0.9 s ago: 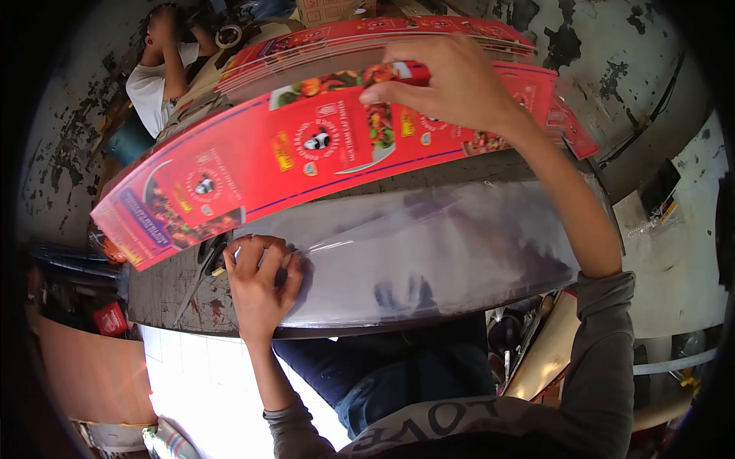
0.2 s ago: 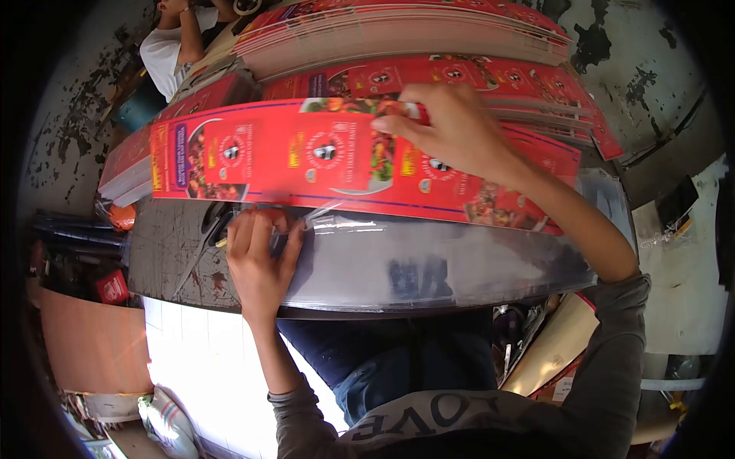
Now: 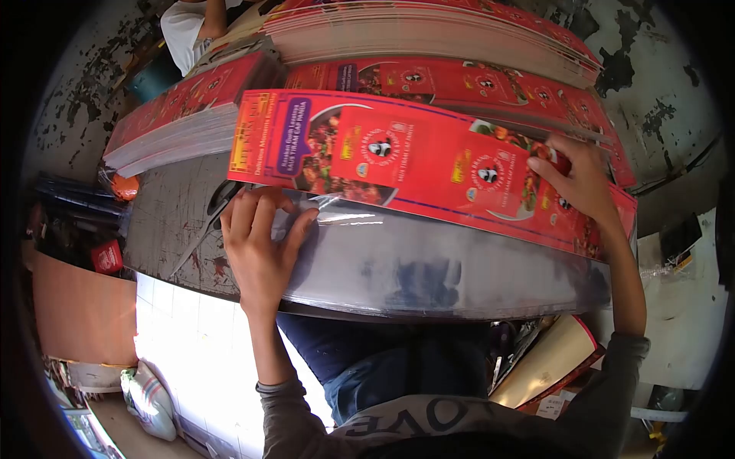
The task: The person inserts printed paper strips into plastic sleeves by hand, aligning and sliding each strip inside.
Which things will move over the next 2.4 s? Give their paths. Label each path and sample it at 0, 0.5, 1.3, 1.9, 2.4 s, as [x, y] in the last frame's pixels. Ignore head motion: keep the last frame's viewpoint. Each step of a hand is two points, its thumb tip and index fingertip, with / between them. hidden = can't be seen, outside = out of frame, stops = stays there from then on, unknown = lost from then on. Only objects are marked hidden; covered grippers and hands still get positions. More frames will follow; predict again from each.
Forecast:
red printed paper strip: [459, 168] [471, 177] [470, 177] [469, 166] [467, 171]
clear plastic sleeve: [436, 262] [413, 255] [411, 259] [405, 256] [403, 261]
left hand: [308, 213]/[285, 207] [259, 201]/[246, 176] [249, 202]/[237, 178] [249, 203]/[236, 180] [242, 204]/[223, 182]
right hand: [531, 164]/[551, 163] [549, 183]/[571, 169] [554, 185]/[571, 163] [553, 176]/[556, 142] [551, 180]/[554, 144]

